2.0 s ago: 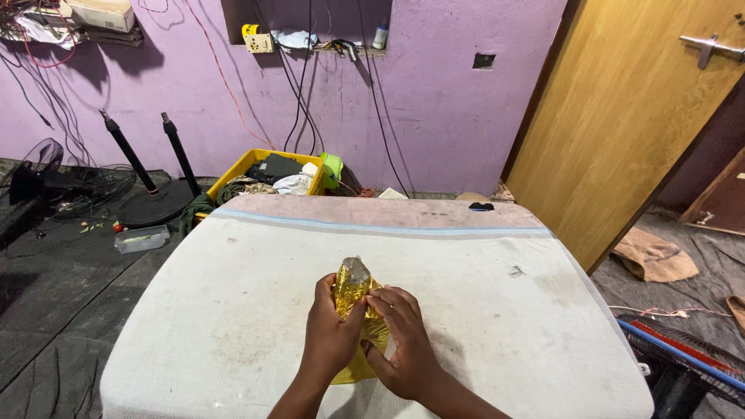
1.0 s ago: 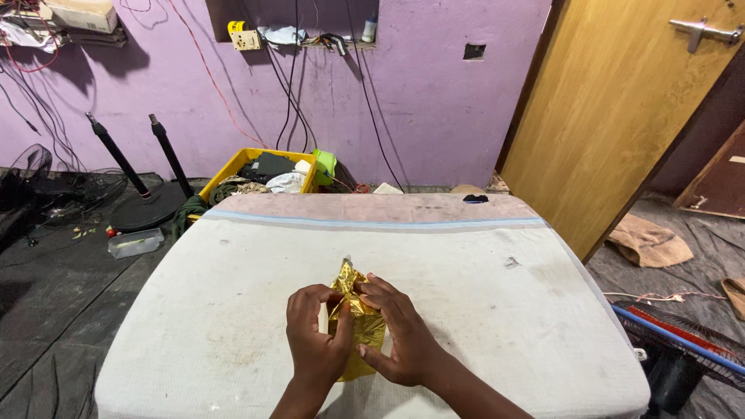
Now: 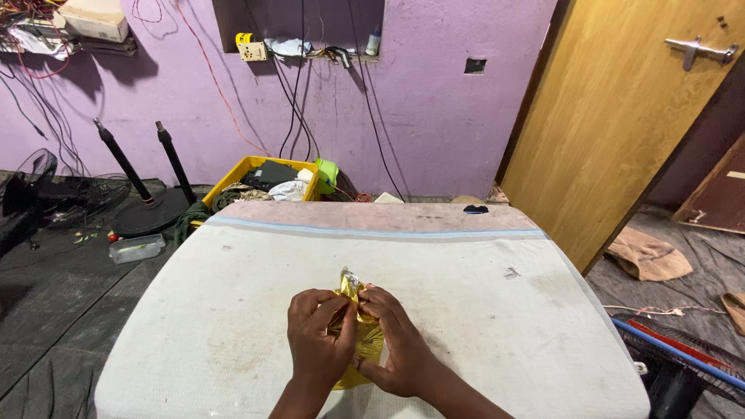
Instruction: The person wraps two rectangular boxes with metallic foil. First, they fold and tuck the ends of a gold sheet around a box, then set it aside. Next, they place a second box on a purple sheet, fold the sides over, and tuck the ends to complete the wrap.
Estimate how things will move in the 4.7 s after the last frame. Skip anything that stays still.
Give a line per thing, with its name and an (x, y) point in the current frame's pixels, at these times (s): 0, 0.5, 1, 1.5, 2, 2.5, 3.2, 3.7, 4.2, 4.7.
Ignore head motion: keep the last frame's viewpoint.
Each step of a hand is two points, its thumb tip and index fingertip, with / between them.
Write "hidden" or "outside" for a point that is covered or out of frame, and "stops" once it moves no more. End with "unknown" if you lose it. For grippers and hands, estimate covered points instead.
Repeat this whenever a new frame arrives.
left hand: (352, 308)/(346, 304) (366, 325)/(359, 306) (375, 331)/(363, 306) (375, 330)/(362, 309) (375, 331)/(362, 310) (377, 335)/(357, 314) (384, 333)/(362, 304) (368, 348)/(365, 304) (369, 328)/(361, 298) (373, 327)/(361, 300)
right hand: (353, 360)/(362, 299) (376, 350)/(362, 301) (383, 328)/(364, 307) (360, 271)/(358, 259) (351, 267)/(355, 271) (362, 324)/(363, 315) (376, 344)/(374, 337) (376, 347)/(372, 339) (378, 351)/(373, 336) (418, 334)/(417, 332)

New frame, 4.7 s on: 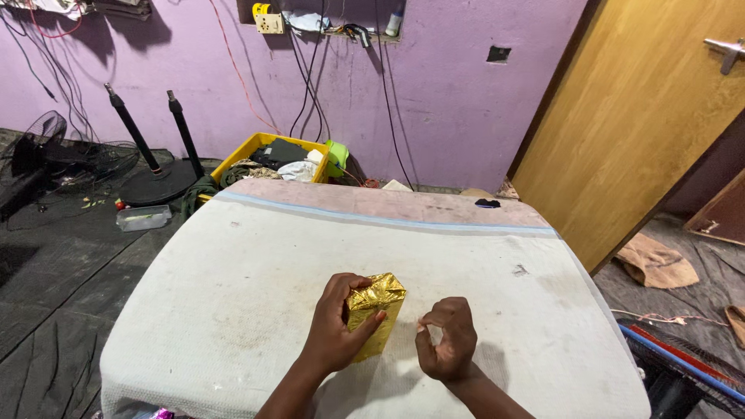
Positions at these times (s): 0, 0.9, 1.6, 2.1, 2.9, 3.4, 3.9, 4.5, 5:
box wrapped in gold foil: (375, 312) (375, 313) (376, 303) (441, 257) (542, 275) (496, 256) stops
left hand: (380, 314)/(369, 286) (363, 343)/(354, 286) (358, 327)/(365, 300) (338, 286)/(324, 261) (203, 220)/(174, 205) (92, 399)/(75, 385) outside outside outside
right hand: (424, 324)/(425, 322) (382, 345)/(382, 319) (407, 316)/(398, 293) (451, 280)/(464, 260) (561, 279)/(574, 274) (484, 288)/(497, 275) (354, 310)/(356, 288) (310, 297)/(311, 277) (341, 290)/(343, 269)

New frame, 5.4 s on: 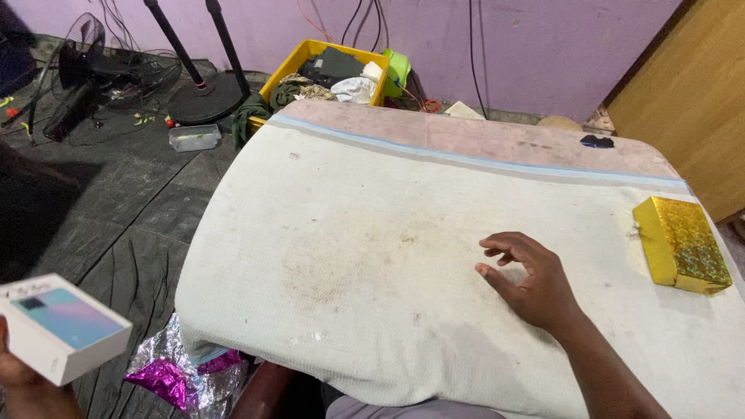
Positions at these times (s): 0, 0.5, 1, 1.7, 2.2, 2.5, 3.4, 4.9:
white phone box: (63, 327) (396, 305) (415, 295) (421, 304) (421, 304) (418, 301) (454, 274) (478, 256)
purple and silver foil sheet: (184, 374) (184, 374) (184, 374) (230, 350) (207, 349) (208, 360) hidden (408, 250)
left hand: (92, 328)/(90, 326) (419, 268)/(373, 207) (161, 270)/(155, 278) (225, 319)/(219, 321) (237, 316)/(231, 315) (233, 317)/(228, 314) unknown
right hand: (478, 268)/(482, 246) (418, 280)/(429, 236) (416, 275)/(440, 249) (417, 297)/(455, 253) (373, 355)/(411, 273) (386, 350)/(414, 278) (451, 317)/(486, 253) (473, 289)/(502, 252)

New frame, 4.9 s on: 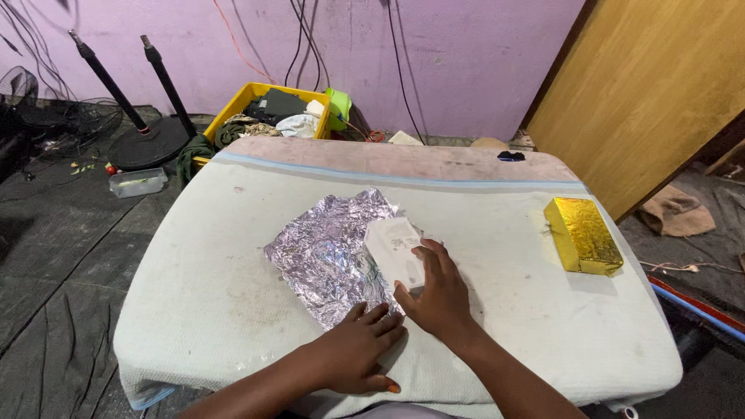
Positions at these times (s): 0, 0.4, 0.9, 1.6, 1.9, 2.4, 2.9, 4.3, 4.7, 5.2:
white phone box: (397, 255) (425, 249) (460, 222) (451, 215) (382, 268) (352, 276) (355, 278) (360, 287) stops
purple and silver foil sheet: (335, 258) (351, 263) (343, 260) (354, 272) (344, 281) (335, 288) (338, 288) (382, 294) (382, 286) (355, 313)
left hand: (395, 392)/(402, 326) (394, 384)/(398, 321) (383, 342)/(385, 306) (409, 368)/(411, 319) (415, 397)/(422, 330) (410, 410)/(418, 347) (414, 409)/(424, 341) (314, 339)/(291, 281) (302, 316)/(300, 283) (266, 263)/(253, 247)
right hand: (399, 285)/(417, 248) (433, 255)/(454, 229) (482, 232)/(503, 210) (487, 238)/(499, 221) (400, 279)/(424, 265) (363, 321)/(383, 309) (366, 315)/(382, 271) (438, 332)/(457, 276) (440, 333)/(463, 277) (379, 406)/(382, 340)

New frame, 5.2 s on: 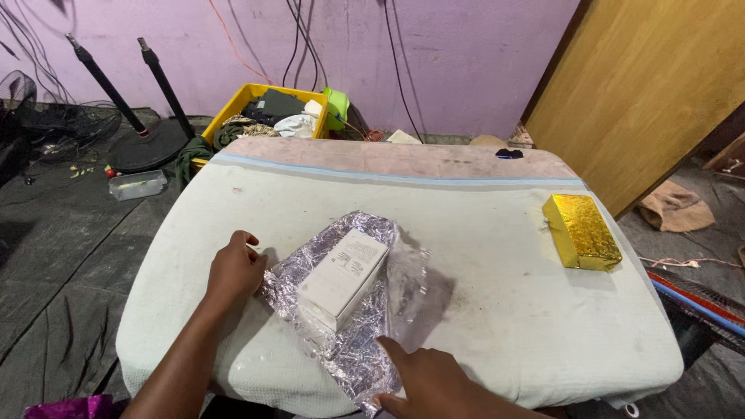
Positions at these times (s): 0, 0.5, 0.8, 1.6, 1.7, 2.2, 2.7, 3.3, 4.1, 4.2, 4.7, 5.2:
white phone box: (342, 279) (338, 271) (343, 267) (361, 257) (356, 261) (353, 283) (392, 242) (389, 274) (370, 260) (372, 258) (354, 260) (356, 290)
purple and silver foil sheet: (355, 308) (349, 277) (343, 285) (368, 318) (366, 316) (345, 316) (351, 302) (334, 285) (345, 310) (346, 307) (364, 303) (363, 308)
left hand: (267, 261)/(254, 245) (346, 311)/(325, 263) (335, 338)/(336, 260) (347, 286)/(317, 243) (337, 267)/(309, 243) (309, 239)/(311, 249) (355, 344)/(331, 276) (299, 325)/(315, 266) (354, 287)/(336, 231) (351, 288)/(335, 234) (347, 295)/(314, 243) (361, 344)/(332, 260)
right hand: (379, 400)/(382, 335) (360, 322)/(338, 303) (375, 293)/(349, 283) (419, 303)/(426, 274) (409, 299)/(419, 253) (380, 332)/(385, 275) (421, 263)/(406, 255) (428, 250)/(416, 250) (405, 281)/(410, 249) (406, 293)/(410, 254) (420, 326)/(415, 314) (420, 323)/(389, 301)

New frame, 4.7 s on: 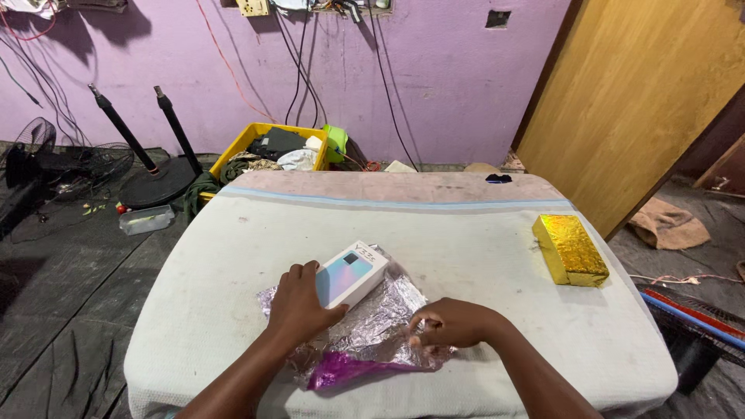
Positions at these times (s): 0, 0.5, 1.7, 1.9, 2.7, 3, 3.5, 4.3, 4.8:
white phone box: (348, 277) (347, 302) (338, 317) (332, 324) (313, 295) stops
purple and silver foil sheet: (361, 322) (361, 328) (348, 324) (346, 327) (341, 318) (331, 324) (331, 326) (337, 327) (341, 323)
left hand: (344, 314)/(314, 266) (358, 361)/(331, 281) (286, 316)/(270, 300) (280, 304)/(270, 304) (271, 287)/(263, 273) (264, 318)/(263, 295) (252, 309)/(258, 299) (276, 329)/(256, 326) (277, 331)/(257, 326)
right hand: (414, 343)/(410, 332) (416, 342)/(385, 321) (373, 344)/(377, 315) (371, 357)/(370, 319) (348, 347)/(344, 307) (335, 329)/(338, 287) (335, 336)/(338, 286) (359, 298)/(360, 280) (448, 250)/(410, 256)

